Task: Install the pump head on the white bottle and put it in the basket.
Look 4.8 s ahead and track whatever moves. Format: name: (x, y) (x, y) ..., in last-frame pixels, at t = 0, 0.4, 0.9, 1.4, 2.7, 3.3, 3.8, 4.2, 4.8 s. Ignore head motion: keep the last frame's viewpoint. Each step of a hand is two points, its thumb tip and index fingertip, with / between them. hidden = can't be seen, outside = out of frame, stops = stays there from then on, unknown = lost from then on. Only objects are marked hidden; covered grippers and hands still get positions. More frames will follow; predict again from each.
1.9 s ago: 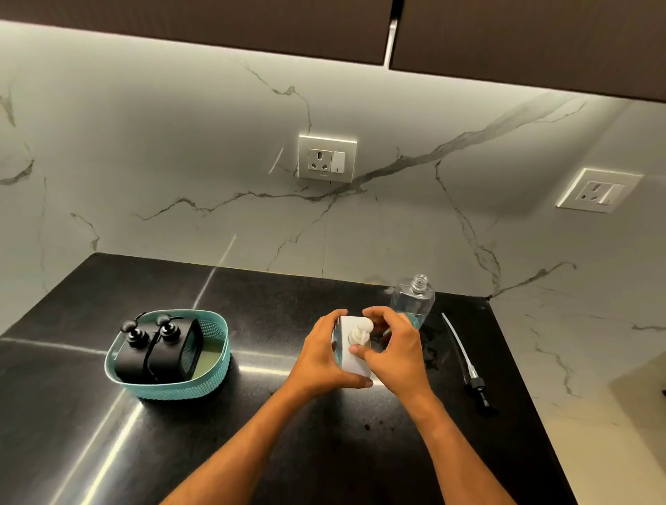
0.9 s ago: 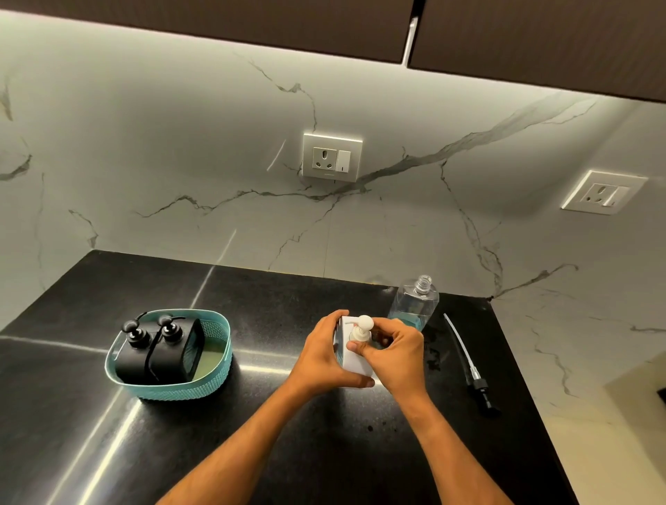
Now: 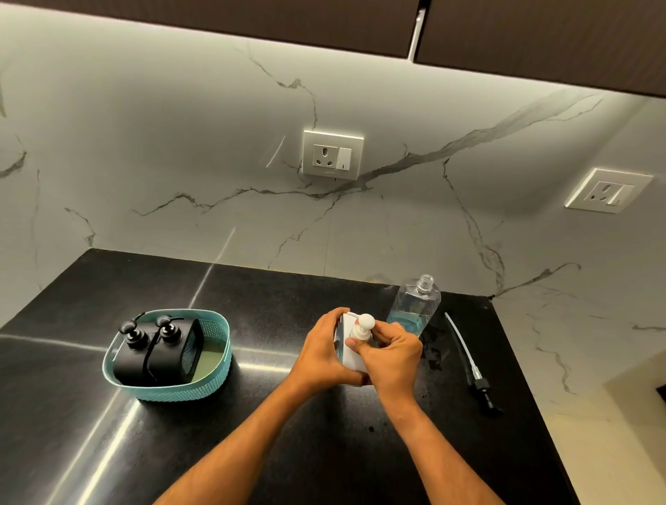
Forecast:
white pump bottle: (354, 344) (355, 339) (336, 341) (285, 337) (206, 338) (208, 343) (208, 345) stops
left hand: (373, 374)/(353, 312) (372, 364)/(352, 307) (349, 370)/(334, 310) (291, 376)/(277, 298) (212, 362)/(193, 331) (207, 370)/(192, 340) (211, 370)/(188, 337) (194, 366)/(178, 339) (108, 351)/(100, 339)
right hand: (346, 340)/(364, 318) (338, 353)/(362, 297) (334, 368)/(340, 305) (276, 357)/(286, 301) (197, 357)/(207, 307) (196, 362)/(207, 317) (198, 365)/(207, 320) (194, 359)/(210, 316) (220, 349)/(216, 326)

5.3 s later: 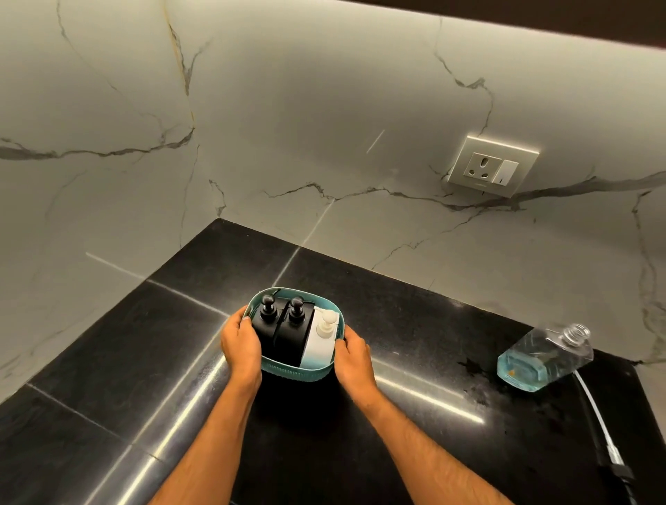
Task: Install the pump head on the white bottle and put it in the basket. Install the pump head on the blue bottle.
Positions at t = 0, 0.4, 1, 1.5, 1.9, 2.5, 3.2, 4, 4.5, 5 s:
white pump bottle: (321, 338) (347, 304) (372, 276) stops
teal plastic basket: (295, 339) (321, 307) (348, 279) stops
black pump head with tube: (616, 456) (616, 456) (616, 456) (616, 456) (616, 456) (616, 456) (616, 456) (616, 456) (598, 448) (600, 445)
left hand: (247, 323)/(255, 307) (277, 285)/(288, 273) (312, 260)/(319, 248) (326, 251)/(319, 251) (342, 284)/(317, 254) (340, 284)/(320, 250) (340, 279)/(309, 254) (526, 361)/(498, 313) (567, 377)/(530, 320) (564, 376)/(548, 334)
right hand: (337, 342)/(323, 330) (362, 311)/(348, 302) (387, 284)/(376, 279) (380, 280)/(374, 266) (359, 295)/(378, 268) (360, 293)/(377, 270) (374, 300)/(405, 277) (544, 395)/(554, 384) (604, 455)/(626, 444) (611, 450)/(632, 448)

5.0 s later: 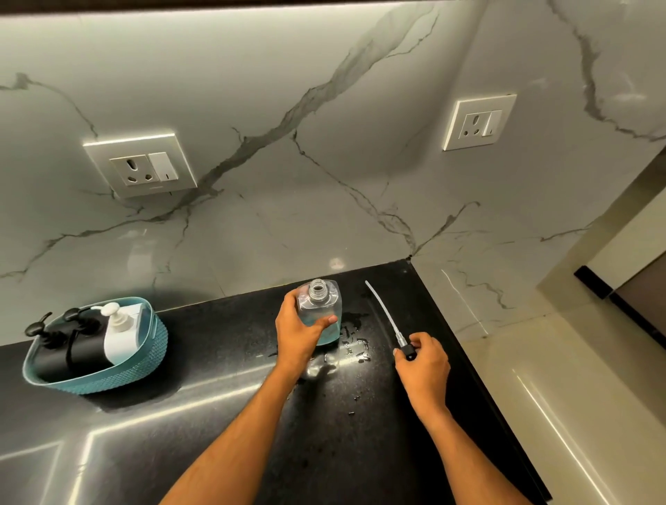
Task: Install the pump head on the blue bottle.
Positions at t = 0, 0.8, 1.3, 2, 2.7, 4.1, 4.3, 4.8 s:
clear bottle of blue liquid: (319, 312) (254, 332) (234, 351) (243, 359) (247, 360) (251, 341) stops
black pump head with tube: (404, 345) (345, 271) (283, 249) (243, 249) (245, 305) (248, 286) (254, 292) (253, 294)
left hand: (336, 321)/(310, 291) (273, 338)/(239, 313) (252, 359)/(216, 331) (259, 369)/(222, 338) (268, 362)/(230, 332) (268, 346)/(235, 317) stops
right hand: (397, 353)/(408, 342) (314, 283)/(341, 265) (238, 273)/(288, 229) (189, 279)/(242, 225) (213, 342)/(237, 289) (221, 324)/(239, 289) (213, 332)/(243, 296) (224, 330)/(240, 294)

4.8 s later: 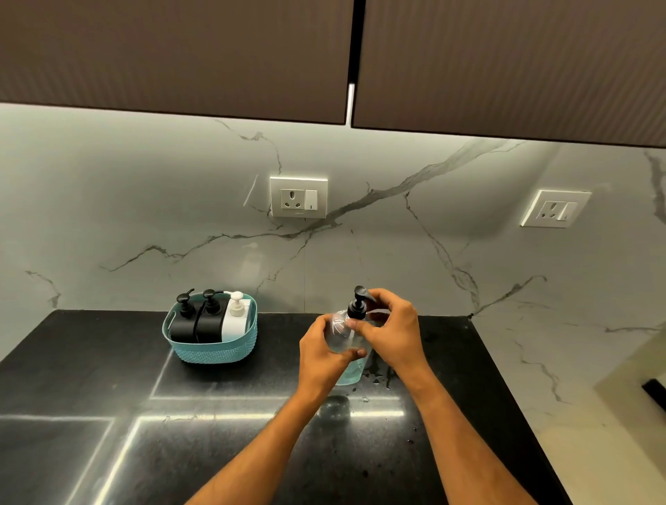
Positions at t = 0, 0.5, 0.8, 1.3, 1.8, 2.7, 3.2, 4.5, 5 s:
clear bottle of blue liquid: (349, 346) (353, 344) (355, 346) (358, 346) (359, 346) (367, 345) (367, 343) (386, 329) (394, 312)
black pump head with tube: (358, 304) (361, 304) (365, 302) (368, 304) (369, 302) (379, 297) (380, 296) (394, 291) (399, 279)
left hand: (366, 350)/(343, 322) (370, 350)/(349, 321) (372, 350)/(350, 321) (375, 353)/(355, 322) (376, 348)/(356, 319) (385, 351)/(363, 320) (385, 348)/(364, 318) (399, 336)/(382, 305) (400, 318)/(387, 293)
right hand: (344, 322)/(360, 298) (346, 321)/(365, 296) (348, 322)/(368, 294) (352, 321)/(372, 301) (356, 319)/(370, 295) (368, 313)/(376, 295) (365, 312)/(377, 293) (390, 316)/(403, 288) (405, 313)/(409, 285)

